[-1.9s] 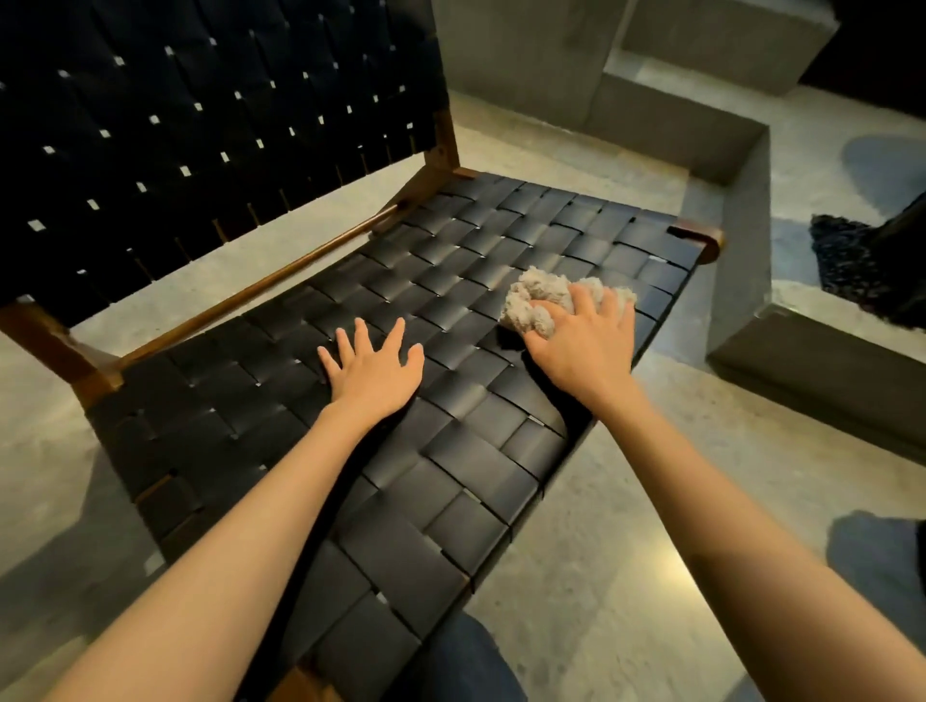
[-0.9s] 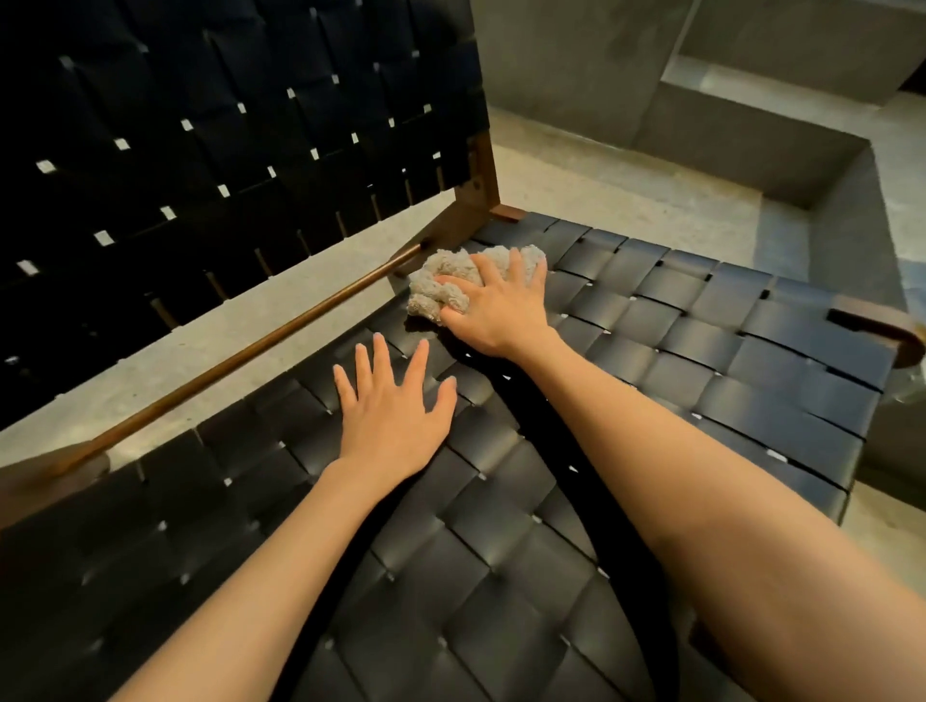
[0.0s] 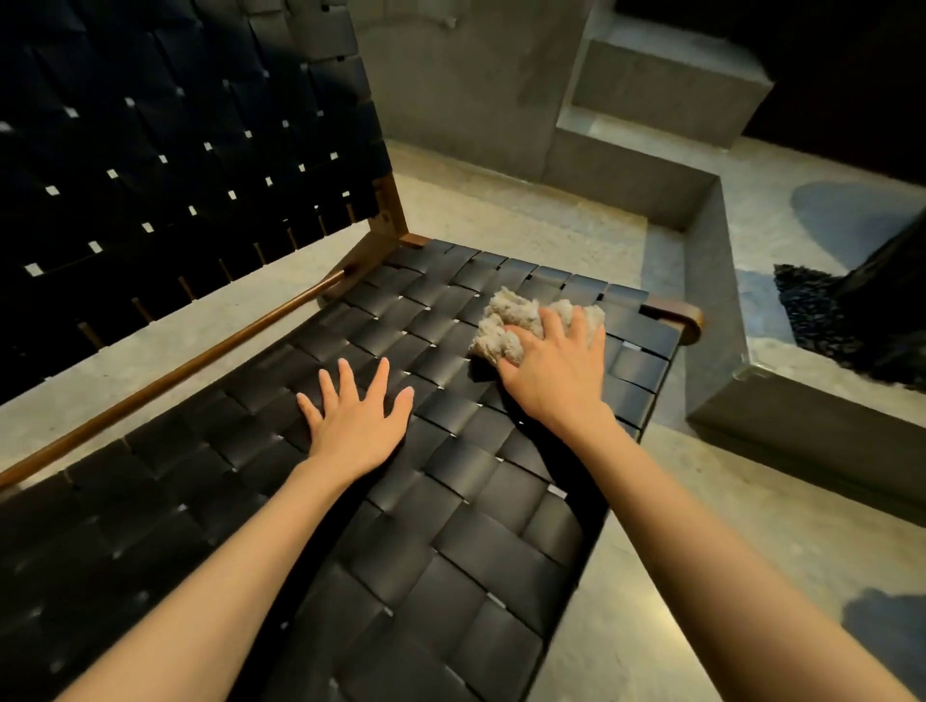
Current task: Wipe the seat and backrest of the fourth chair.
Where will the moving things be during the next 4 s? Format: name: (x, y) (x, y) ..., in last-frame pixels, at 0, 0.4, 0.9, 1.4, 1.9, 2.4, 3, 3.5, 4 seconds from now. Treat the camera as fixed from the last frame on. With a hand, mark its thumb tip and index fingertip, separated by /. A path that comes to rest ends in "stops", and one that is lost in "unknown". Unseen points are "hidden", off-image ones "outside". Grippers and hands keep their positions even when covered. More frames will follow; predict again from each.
fluffy grey cleaning cloth: (530, 323) (649, 311) (511, 274) (409, 248) (400, 260) (382, 332) (402, 369) (492, 298) (571, 289)
left hand: (406, 388)/(381, 354) (426, 392)/(407, 358) (393, 358)/(382, 324) (354, 350)/(354, 315) (328, 370)/(309, 334) (329, 395)/(310, 357) (350, 418)/(326, 379) (371, 428)/(348, 387) (417, 437)/(387, 392)
right hand: (498, 353)/(508, 324) (609, 335)/(633, 293) (485, 293)/(489, 258) (389, 264)/(389, 244) (397, 291)/(393, 268) (385, 363)/(373, 343) (402, 401)/(388, 380) (488, 326)/(482, 310) (561, 318)/(553, 284)

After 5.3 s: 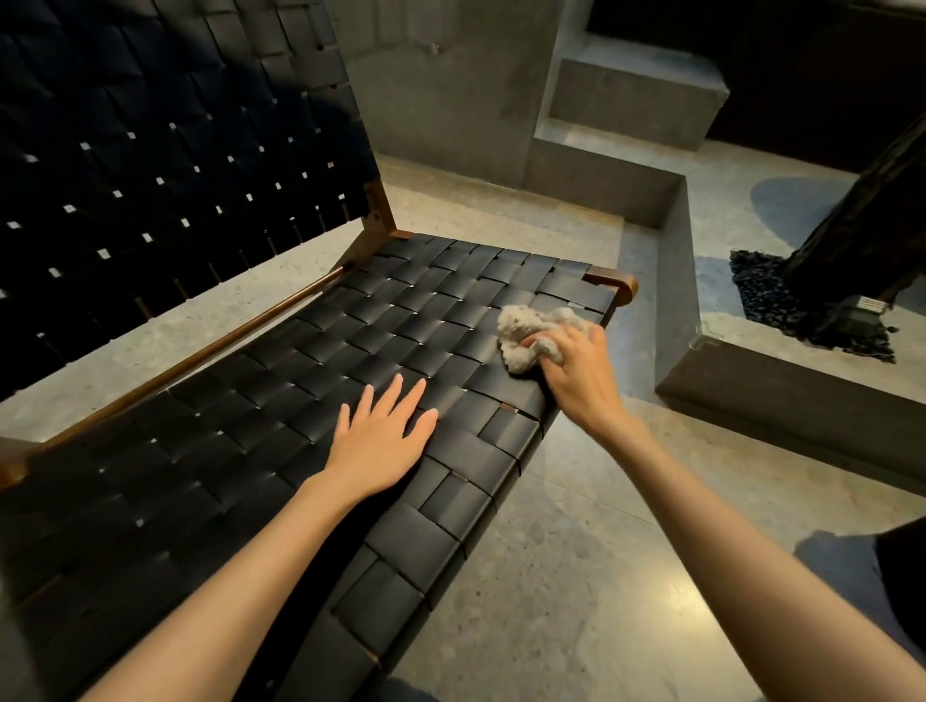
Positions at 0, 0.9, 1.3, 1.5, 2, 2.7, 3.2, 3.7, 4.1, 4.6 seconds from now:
fluffy grey cleaning cloth: (535, 333) (442, 400) (378, 468) (430, 383) (364, 432) (390, 345) (358, 347) (258, 397) (342, 311) (200, 372)
left hand: (431, 409)/(420, 375) (226, 540)/(228, 491) (222, 535)/(232, 486) (229, 510)/(236, 466) (228, 494)/(233, 452) (223, 468)/(219, 431) (204, 440)/(197, 407) (201, 436)/(182, 403) (195, 432)/(178, 401) (169, 431)/(152, 405)
right hand: (546, 351)/(527, 344) (444, 425)/(438, 406) (363, 522)/(363, 475) (425, 414)/(434, 375) (321, 450)/(335, 425) (373, 364)/(388, 352) (349, 371)/(355, 362) (241, 428)/(241, 406) (334, 329)/(342, 320) (190, 393)/(188, 372)

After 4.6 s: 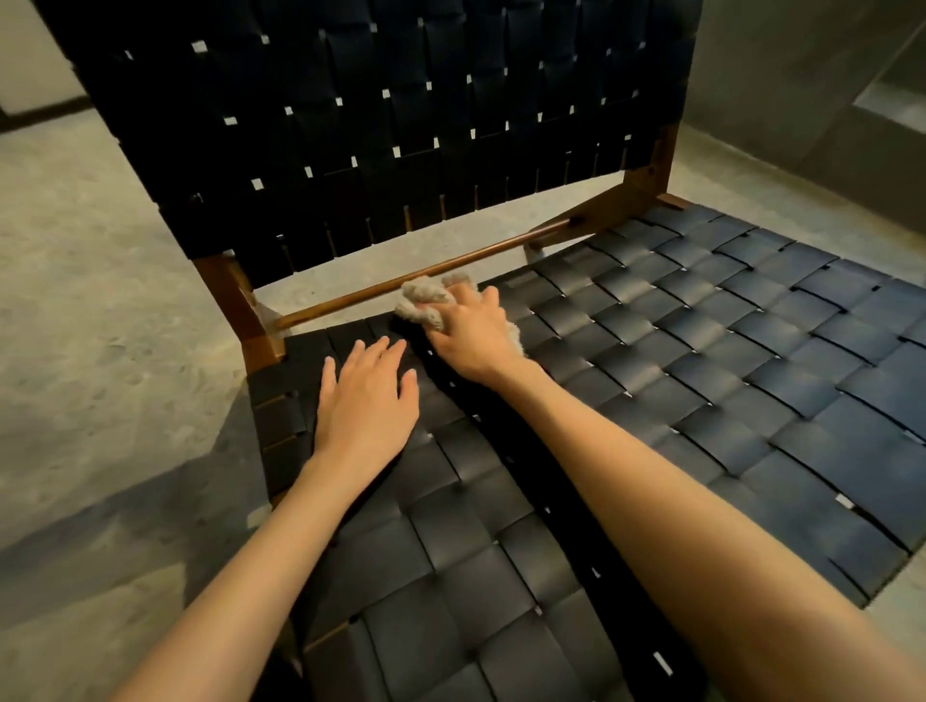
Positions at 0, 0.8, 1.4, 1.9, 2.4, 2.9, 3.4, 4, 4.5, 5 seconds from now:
fluffy grey cleaning cloth: (438, 302) (288, 340) (487, 322) (315, 416) (512, 376) (400, 510) (540, 480) (692, 506) outside (861, 521)
left hand: (411, 362)/(398, 326) (295, 434)/(277, 382) (290, 452)/(273, 398) (281, 522)/(270, 448) (330, 555)/(323, 468) (307, 659)/(298, 538) (389, 657)/(397, 542) outside/(451, 630) outside/(390, 672) outside/(549, 643)
right hand: (426, 322)/(425, 298) (284, 364)/(276, 338) (477, 349)/(485, 325) (320, 446)/(316, 413) (497, 403)/(521, 371) (391, 547)/(386, 490) (526, 503)/(519, 462) (698, 529)/(681, 487) outside (847, 548)/(817, 514)

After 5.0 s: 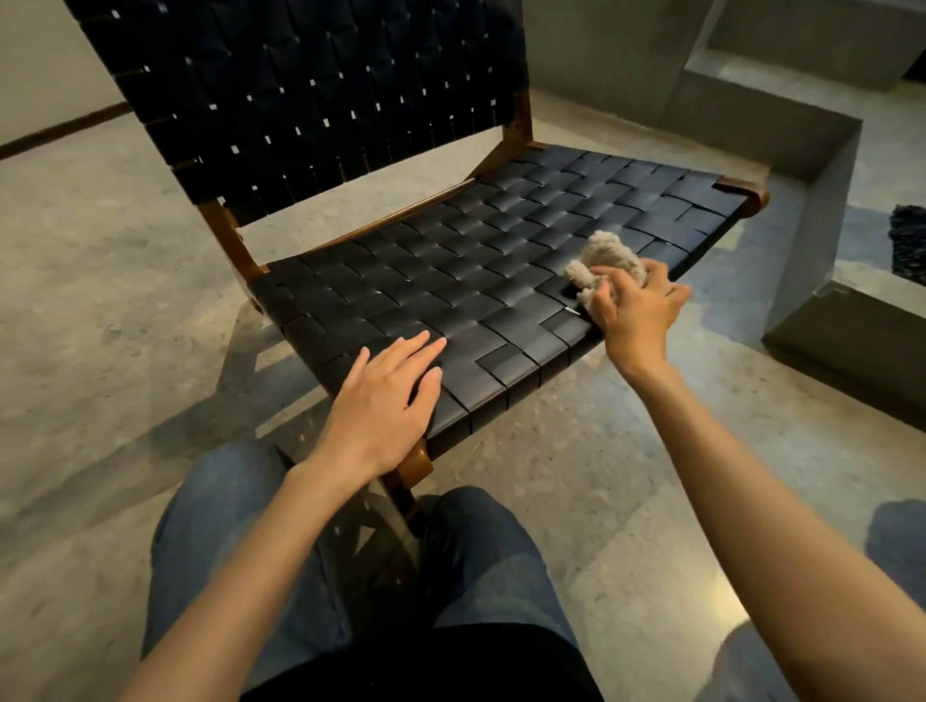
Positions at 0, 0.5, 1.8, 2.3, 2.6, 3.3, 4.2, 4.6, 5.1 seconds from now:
fluffy grey cleaning cloth: (606, 266) (408, 395) (464, 376) (665, 257) (741, 209) (780, 191) (599, 315) (485, 372) (421, 413)
left hand: (435, 362)/(442, 328) (360, 394)/(374, 353) (396, 347)/(405, 322) (570, 306)/(576, 275) (629, 269)/(635, 242) (639, 252)/(648, 228) (479, 351)/(486, 320) (400, 351)/(416, 334) (332, 397)/(354, 369)
right hand: (600, 279)/(592, 274) (409, 419)/(390, 394) (471, 419)/(466, 385) (637, 280)/(667, 253) (718, 224)/(744, 205) (760, 183)/(783, 190) (573, 342)/(574, 310) (463, 410)/(452, 371) (386, 465)/(359, 427)

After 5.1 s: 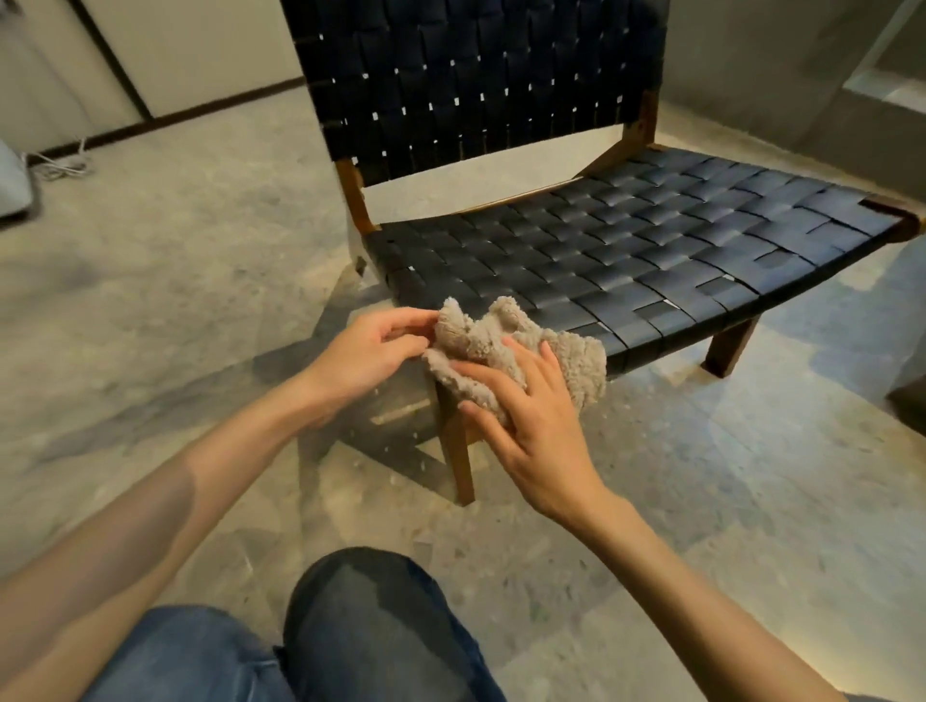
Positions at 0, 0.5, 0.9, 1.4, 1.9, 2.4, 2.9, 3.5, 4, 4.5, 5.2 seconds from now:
fluffy grey cleaning cloth: (509, 356) (515, 369) (508, 415) (473, 487) (447, 489) (430, 489) (443, 408) (437, 389) (436, 402) (444, 427) (453, 496)
left hand: (428, 331)/(453, 309) (408, 337)/(440, 329) (478, 423)/(484, 399) (470, 483)/(468, 478) (449, 489)/(439, 474) (424, 494)/(421, 481) (399, 386)/(397, 374) (428, 368)/(407, 333) (430, 383)/(423, 357) (434, 407)/(432, 386) (446, 479)/(448, 462)
right hand: (469, 395)/(449, 359) (455, 410)/(471, 361) (495, 459)/(497, 391) (481, 504)/(489, 491) (460, 486)/(474, 479) (449, 462)/(444, 456) (479, 409)/(484, 394) (439, 376)/(431, 371) (439, 390)/(441, 380) (450, 423)/(466, 402) (457, 493)/(463, 476)

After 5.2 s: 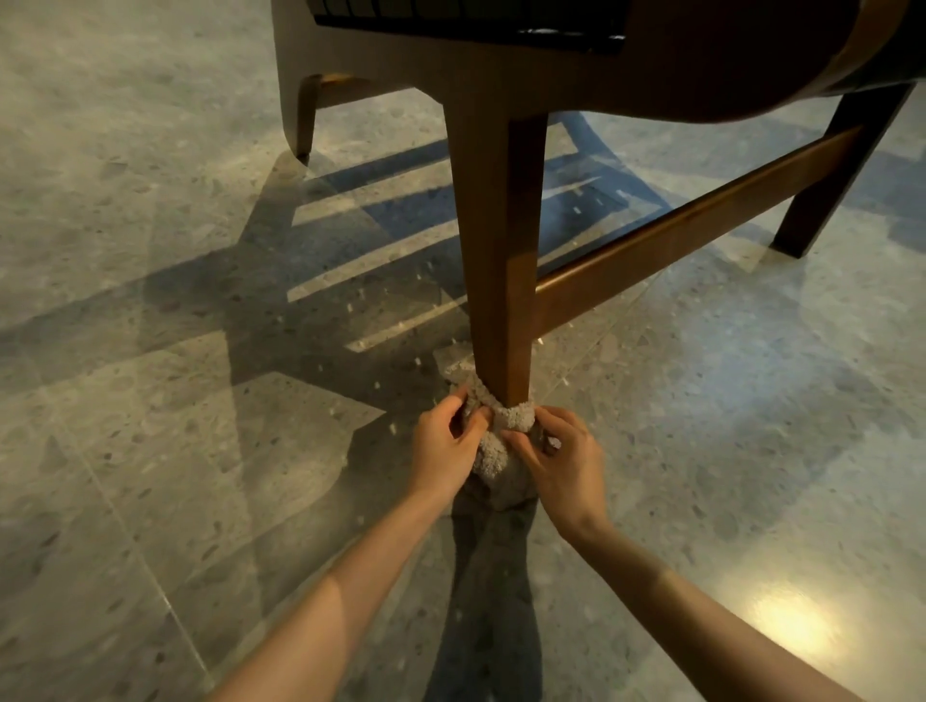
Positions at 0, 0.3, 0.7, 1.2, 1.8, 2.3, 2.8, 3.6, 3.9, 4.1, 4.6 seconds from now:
fluffy grey cleaning cloth: (499, 434) (501, 352) (498, 217) (498, 344) (572, 318) (551, 281) (608, 268) (769, 170) (763, 172) (721, 201) (610, 269)
left hand: (486, 408)/(482, 386) (479, 309)/(477, 283) (463, 137)/(434, 112) (474, 297)/(459, 281) (608, 297)/(589, 286) (544, 325)/(579, 235) (609, 304)/(591, 232) (778, 206)/(797, 134) (779, 205)/(803, 127) (731, 234)/(752, 154) (607, 328)/(589, 243)
right hand: (508, 428)/(511, 401) (517, 331)/(542, 296) (519, 156)/(535, 147) (514, 329)/(539, 282) (661, 277)/(710, 233) (615, 257)/(603, 212) (643, 266)/(623, 232) (790, 196)/(806, 133) (787, 196)/(807, 134) (744, 212)/(755, 151) (627, 290)/(624, 219)

